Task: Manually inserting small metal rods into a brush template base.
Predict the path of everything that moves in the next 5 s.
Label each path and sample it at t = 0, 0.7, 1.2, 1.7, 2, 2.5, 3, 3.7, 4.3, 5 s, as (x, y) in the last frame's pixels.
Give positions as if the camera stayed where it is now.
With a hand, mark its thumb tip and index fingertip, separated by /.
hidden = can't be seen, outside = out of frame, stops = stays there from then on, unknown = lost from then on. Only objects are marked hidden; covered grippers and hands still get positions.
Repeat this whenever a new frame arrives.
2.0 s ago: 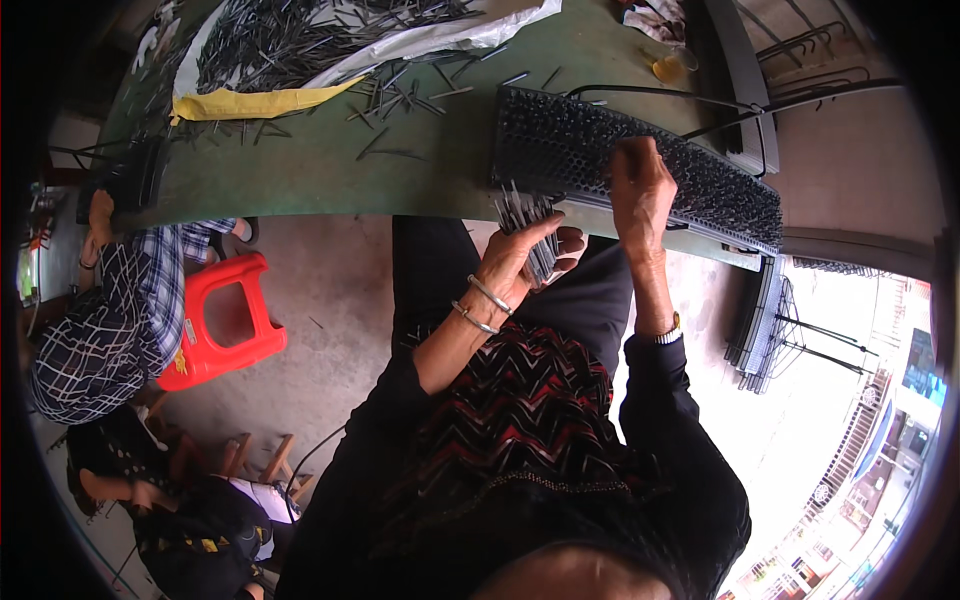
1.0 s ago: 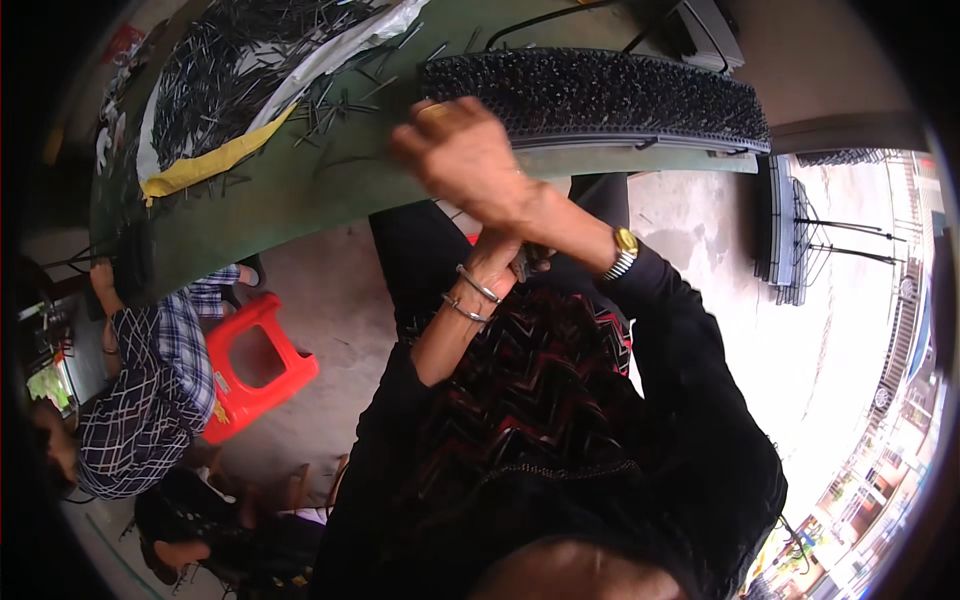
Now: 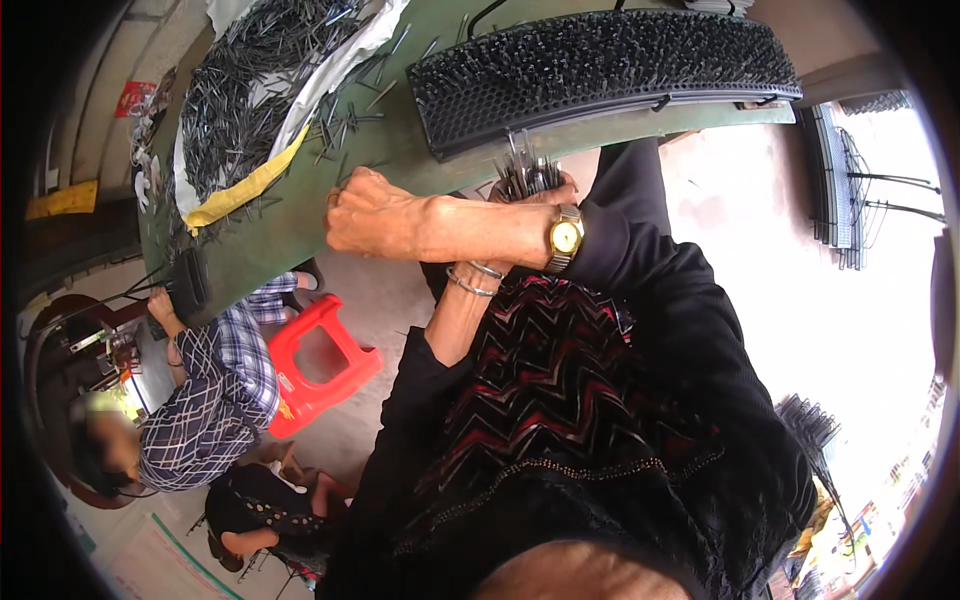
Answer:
bundle of thin metal rods: (528, 174) (521, 182) (507, 181) (471, 195) (462, 189) (452, 192) (457, 198) (453, 194) (451, 193) (460, 189)
left hand: (531, 182)/(559, 179) (526, 184)/(546, 193) (528, 195)/(537, 197) (494, 175)/(500, 170) (482, 173)/(485, 162) (473, 174)/(480, 165) (458, 173)/(472, 164) (459, 170)/(468, 165) (461, 170)/(471, 164) (469, 164)/(483, 155)
right hand: (370, 234)/(369, 224) (369, 247)/(364, 233) (354, 234)/(344, 225) (487, 165)/(492, 157) (481, 148)/(485, 147) (480, 156)/(482, 154) (456, 75)/(455, 71) (443, 94)/(435, 85) (466, 151)/(470, 145) (482, 83)/(482, 81)

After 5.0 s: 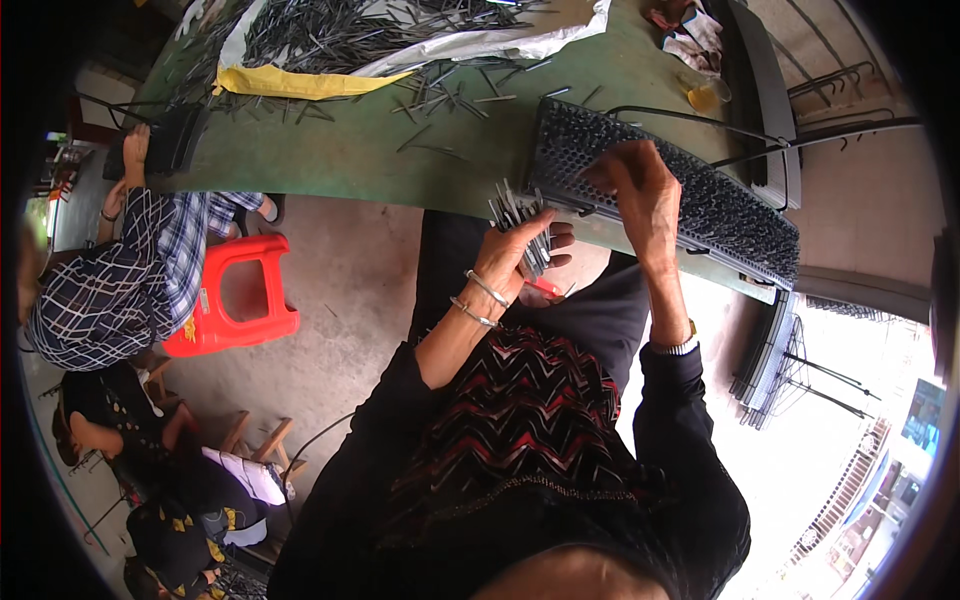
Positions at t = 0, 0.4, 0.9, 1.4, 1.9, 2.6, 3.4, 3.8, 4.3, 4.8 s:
bundle of thin metal rods: (523, 225) (531, 224) (531, 223) (532, 226) (541, 228) (551, 225) (547, 222) (548, 226) (551, 226) (559, 226)
left hand: (549, 212)/(557, 210) (557, 214)/(563, 214) (557, 212)/(563, 211) (557, 211)/(562, 213) (572, 221)/(574, 218) (581, 214)/(584, 215) (571, 214)/(572, 213) (572, 215)/(576, 215) (579, 216)/(580, 214) (589, 217)/(585, 221)
right hand: (609, 161)/(608, 158) (599, 146)/(599, 143) (582, 137)/(582, 130) (581, 149)/(584, 134) (578, 206)/(577, 207) (619, 149)/(618, 145) (593, 149)/(594, 139) (601, 157)/(606, 142) (608, 193)/(607, 190) (636, 154)/(639, 151)

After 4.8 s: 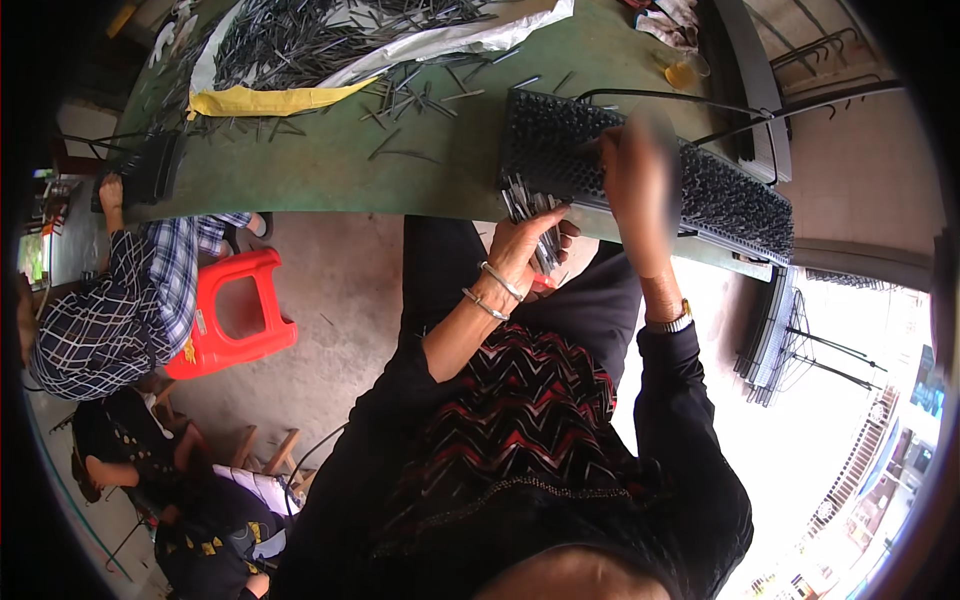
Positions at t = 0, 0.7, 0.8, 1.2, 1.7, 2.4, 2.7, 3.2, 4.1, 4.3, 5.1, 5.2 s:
bundle of thin metal rods: (535, 220) (536, 226) (534, 226) (532, 228) (537, 231) (536, 232) (535, 233) (541, 235) stops
left hand: (566, 208)/(563, 212) (563, 213)/(565, 211) (562, 215)/(564, 212) (560, 217)/(561, 213) (561, 217)/(566, 214) (565, 220)/(568, 217) (565, 219)/(566, 218) (570, 224)/(574, 223) stops
right hand: (610, 138)/(613, 135) (607, 136)/(608, 128) (604, 137)/(606, 128) (601, 136)/(602, 128) (603, 135)/(603, 127) (601, 135)/(602, 127) (604, 133)/(605, 127) (598, 135)/(597, 128) (595, 133)/(595, 123) (596, 132)/(597, 124) stops

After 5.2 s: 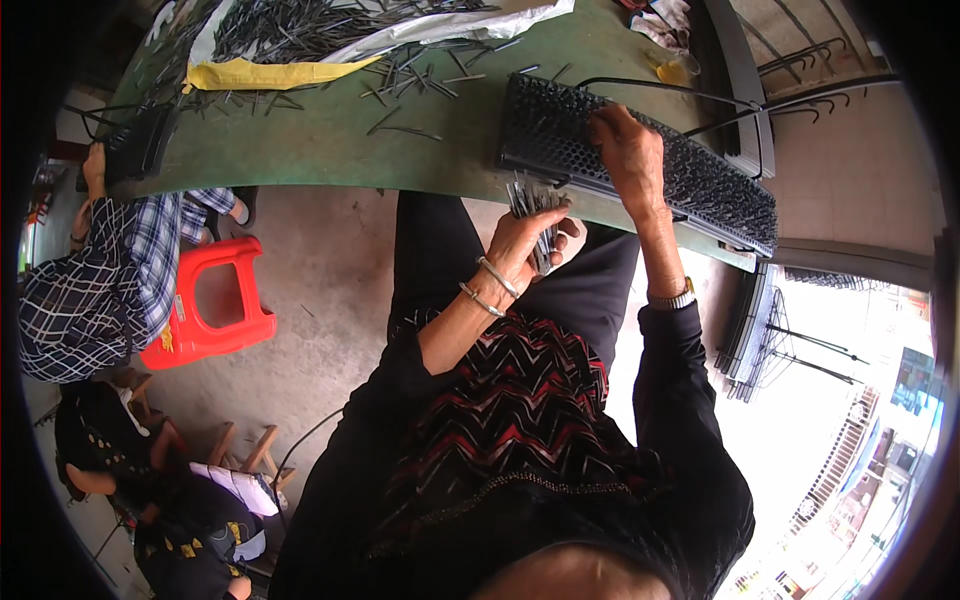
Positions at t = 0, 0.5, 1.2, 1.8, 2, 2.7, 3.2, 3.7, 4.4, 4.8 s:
right hand: (600, 120)/(599, 114) (584, 178)/(582, 166) (620, 141)/(622, 137) (601, 146)/(602, 135) (600, 141)/(601, 133) (587, 192)/(582, 192) (636, 152)/(636, 147) (614, 151)/(612, 143) (578, 185)/(577, 180) (597, 165)/(593, 161)

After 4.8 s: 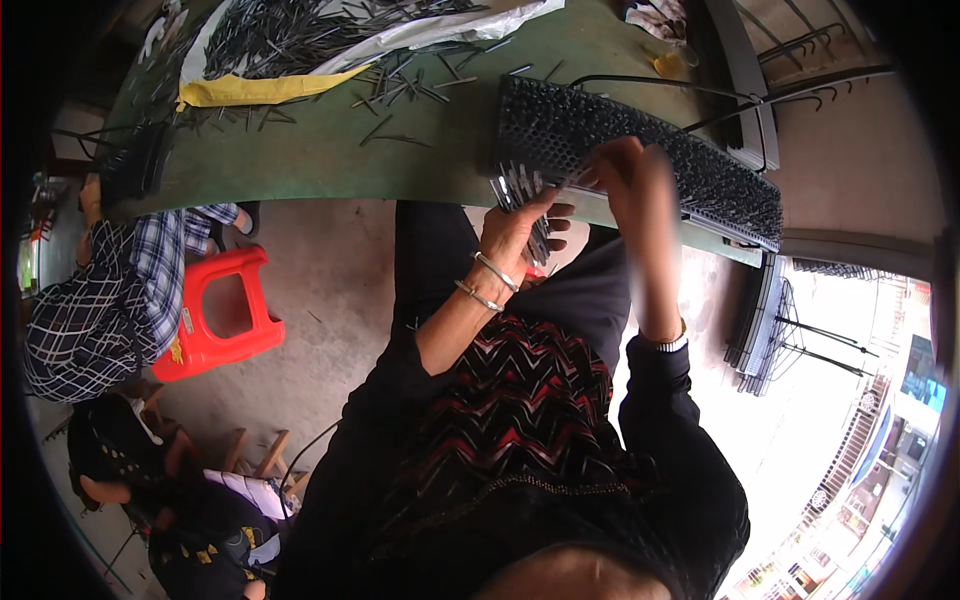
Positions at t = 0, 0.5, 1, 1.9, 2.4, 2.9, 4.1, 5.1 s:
left hand: (557, 193)/(559, 192) (555, 187)/(557, 191) (552, 196)/(555, 196) (566, 210)/(571, 208) (561, 193)/(564, 194) (552, 200)/(563, 199) (556, 208)/(563, 208) (557, 211)/(562, 208)
right hand: (594, 166)/(590, 163) (602, 135)/(601, 131) (584, 142)/(585, 132) (583, 192)/(577, 191) (622, 147)/(622, 146) (614, 151)/(615, 147) (593, 143)/(595, 138) (595, 153)/(598, 143)

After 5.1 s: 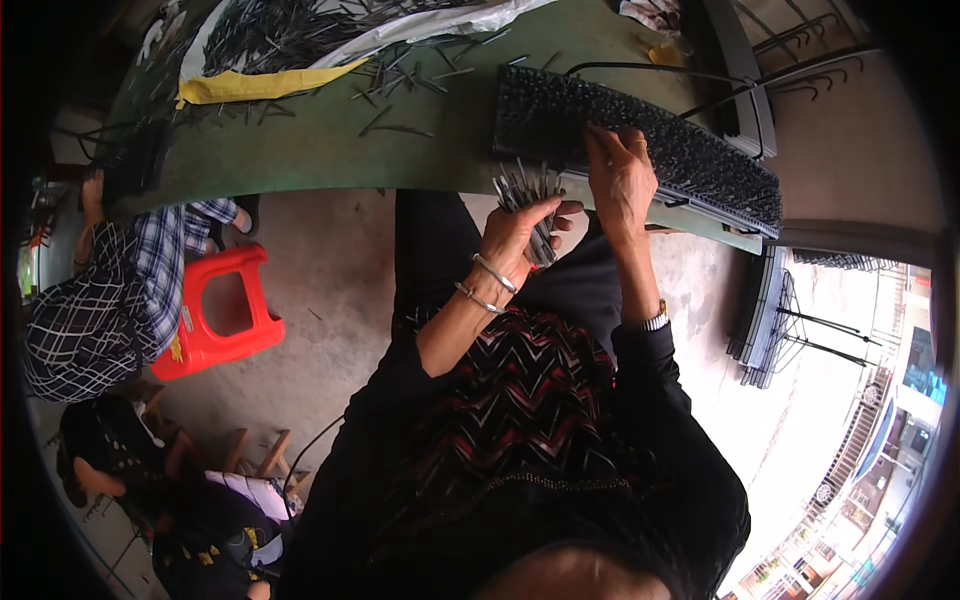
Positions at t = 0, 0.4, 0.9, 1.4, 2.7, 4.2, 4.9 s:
left hand: (556, 197)/(561, 195) (561, 195)/(567, 193) (560, 195)/(566, 196) (569, 201)/(572, 202) (559, 196)/(563, 201) (541, 178)/(548, 191) (551, 190)/(555, 197)
right hand: (593, 139)/(595, 129) (586, 184)/(586, 182) (613, 142)/(615, 139) (581, 188)/(578, 186) (616, 151)/(615, 145) (581, 109)/(584, 106) (566, 147)/(567, 139)

